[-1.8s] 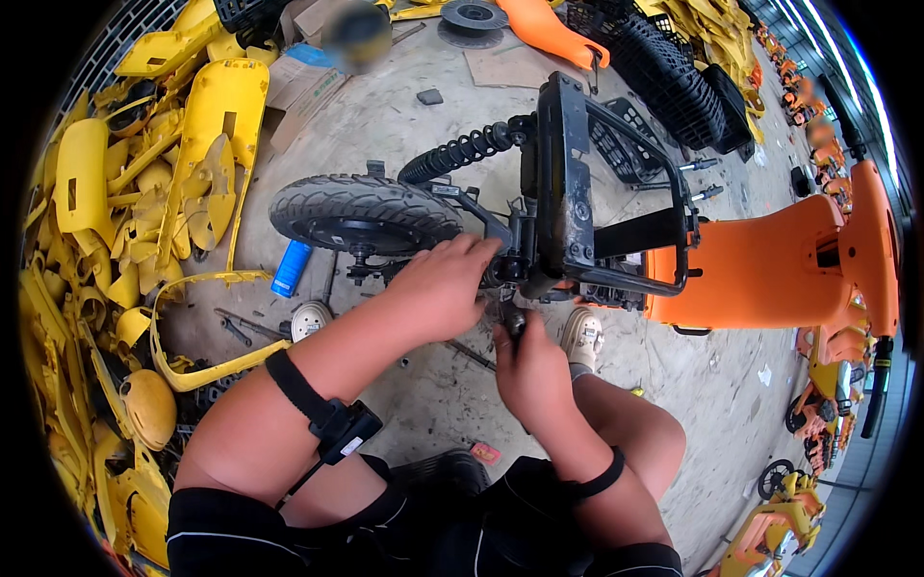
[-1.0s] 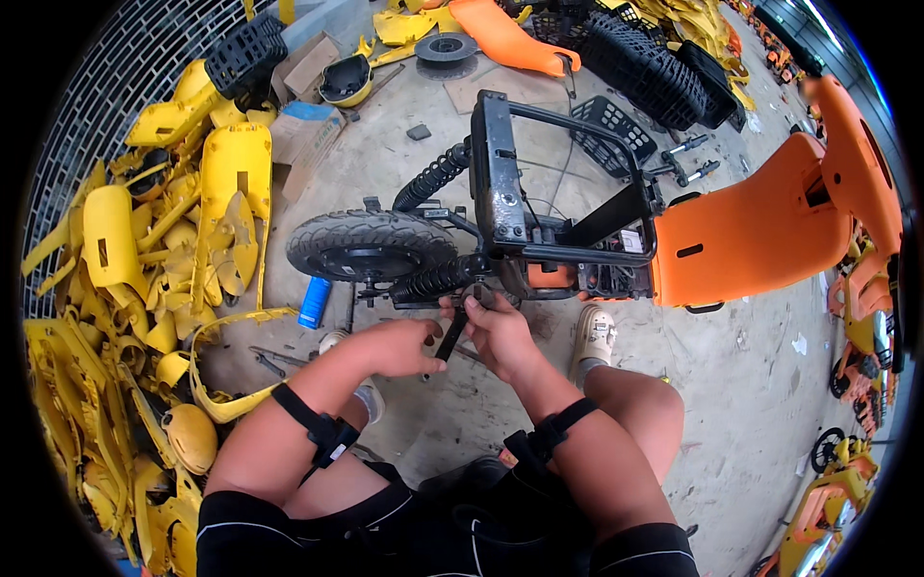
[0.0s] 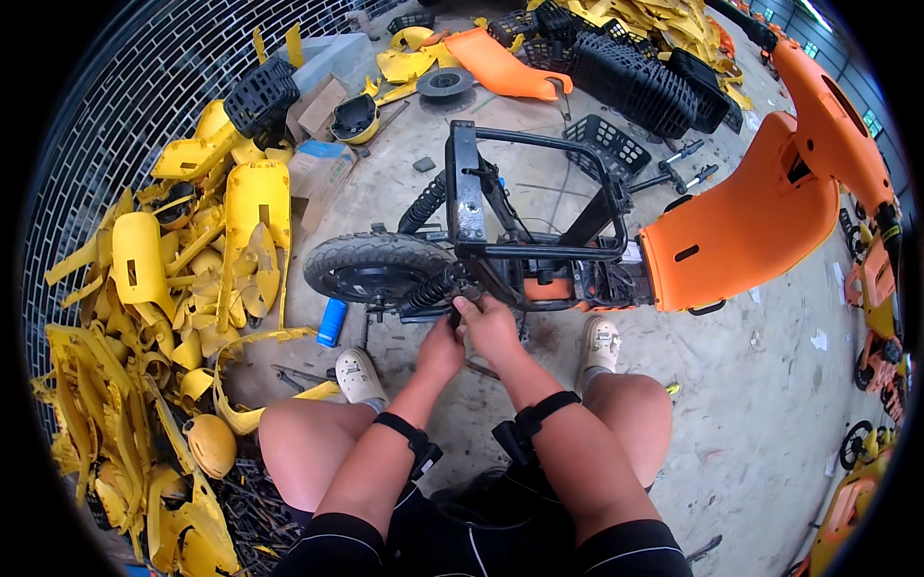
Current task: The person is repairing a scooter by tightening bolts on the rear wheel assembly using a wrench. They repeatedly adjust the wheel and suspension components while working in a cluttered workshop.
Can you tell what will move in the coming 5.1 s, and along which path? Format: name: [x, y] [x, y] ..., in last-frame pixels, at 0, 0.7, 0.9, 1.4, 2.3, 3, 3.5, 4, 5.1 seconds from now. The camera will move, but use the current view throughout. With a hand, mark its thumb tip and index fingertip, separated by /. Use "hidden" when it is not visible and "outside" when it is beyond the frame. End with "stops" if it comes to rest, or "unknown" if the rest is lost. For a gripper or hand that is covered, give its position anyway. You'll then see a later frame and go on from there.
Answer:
black adjustable wrench: [458, 316] [504, 314] [519, 313] [544, 296] [426, 274] [387, 306] [469, 349] [537, 323] [525, 326]
left hand: [463, 327]/[453, 322] [515, 324]/[505, 318] [536, 317]/[535, 322] [557, 280]/[579, 287] [391, 262]/[389, 259] [311, 242]/[318, 241] [351, 282]/[351, 273] [428, 331]/[424, 311] [503, 299]/[503, 299]
right hand: [457, 299]/[460, 309] [513, 323]/[530, 320] [551, 316]/[558, 323] [594, 296]/[594, 292] [444, 258]/[448, 232] [393, 300]/[403, 309] [511, 347]/[508, 339] [586, 343]/[579, 333] [554, 343]/[548, 339]

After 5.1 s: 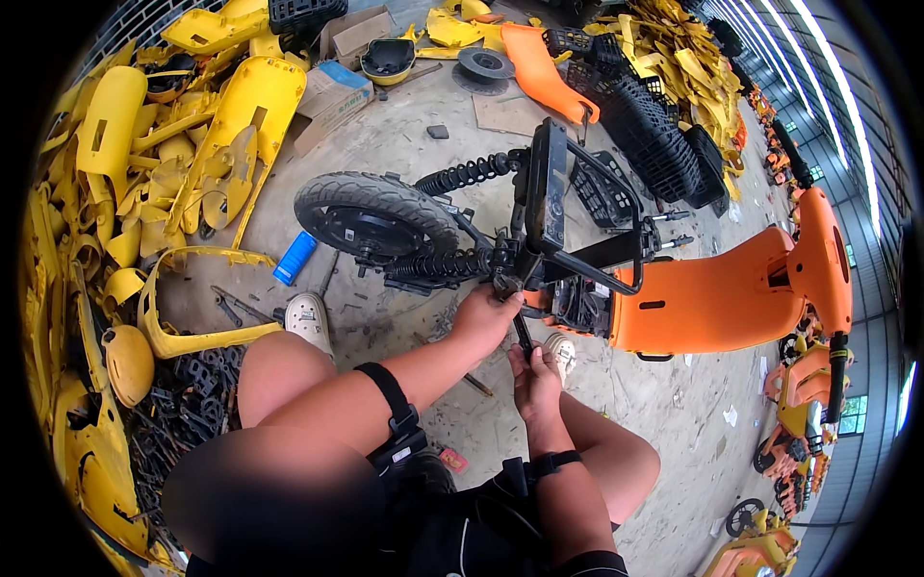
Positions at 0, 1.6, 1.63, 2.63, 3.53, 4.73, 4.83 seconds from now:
black adjustable wrench: [520, 326] [512, 306] [514, 306] [549, 303] [555, 282] [427, 257] hidden
left hand: [518, 295]/[513, 295] [501, 303]/[500, 293] [501, 302]/[499, 291] [506, 243]/[500, 250] [506, 243]/[505, 247] [488, 280]/[491, 287] [483, 280]/[487, 286]
right hand: [536, 349]/[530, 343] [503, 317]/[503, 312] [508, 317]/[510, 312] [610, 324]/[602, 319] [610, 289]/[620, 278] [419, 260]/[423, 239] [416, 267]/[415, 241]

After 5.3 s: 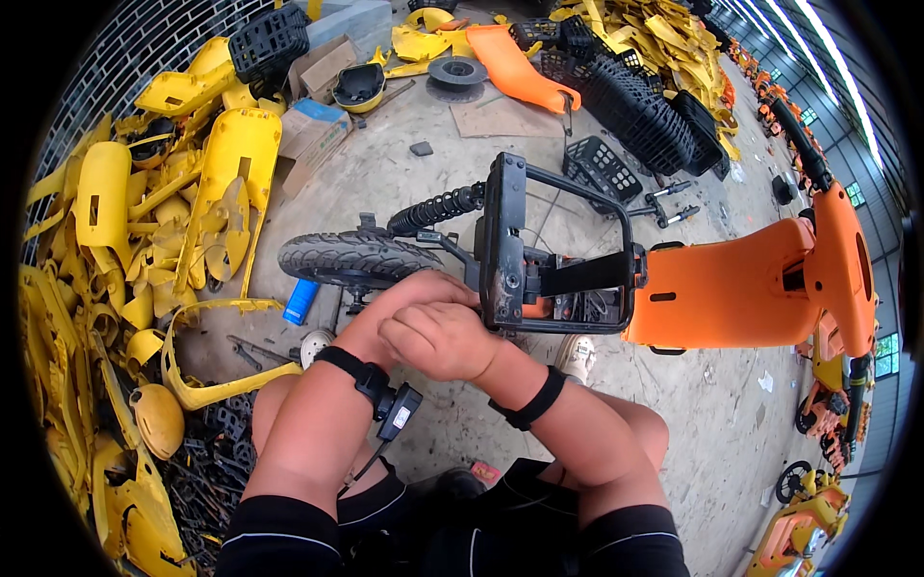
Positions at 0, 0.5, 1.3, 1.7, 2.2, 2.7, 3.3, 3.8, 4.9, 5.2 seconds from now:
black adjustable wrench: hidden hidden hidden [512, 354] hidden hidden [579, 338] [570, 350] hidden hidden
orange scooter with bare black frame: [583, 296] [584, 291] [608, 285] [602, 290] [627, 317] [630, 314] [607, 285] [587, 291] [563, 280] [557, 279]
left hand: [471, 314]/[475, 309] [469, 296]/[467, 308] [503, 280]/[498, 271] [491, 248]/[493, 252] [428, 154]/[440, 168] [429, 169]/[447, 181] [435, 220]/[451, 228] [446, 226]/[458, 239] [409, 172]/[419, 176] [361, 166]/[376, 173]
right hand: [403, 346]/[387, 325] [406, 350]/[387, 330] [403, 376]/[399, 360] [496, 339]/[498, 324] [571, 260]/[572, 249] [572, 251]/[572, 242] [580, 253]/[580, 232] [558, 269]/[553, 249] [536, 221]/[540, 187] [533, 229]/[536, 202]

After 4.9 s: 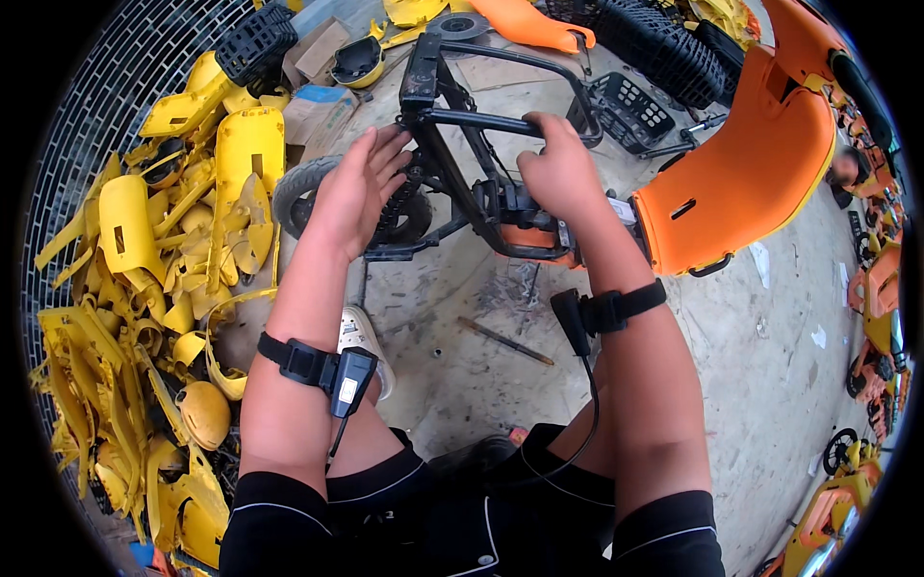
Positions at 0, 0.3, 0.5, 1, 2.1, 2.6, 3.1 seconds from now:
black adjustable wrench: hidden hidden hidden [562, 337] [541, 310] [492, 289] [448, 297]
orange scooter with bare black frame: [570, 219] [561, 218] [548, 216] [520, 232] [507, 242] [462, 235] [468, 230]
left hand: [370, 128]/[395, 131] [321, 134]/[349, 138] [292, 150]/[319, 153] [299, 160]/[324, 160] [397, 185]/[379, 155] [352, 184]/[349, 169] [404, 288]/[424, 301]
right hand: [531, 156]/[532, 119] [528, 165]/[530, 136] [517, 183]/[531, 164] [505, 249]/[516, 229] [523, 203]/[518, 189] [530, 222]/[506, 214] [485, 262]/[472, 257]

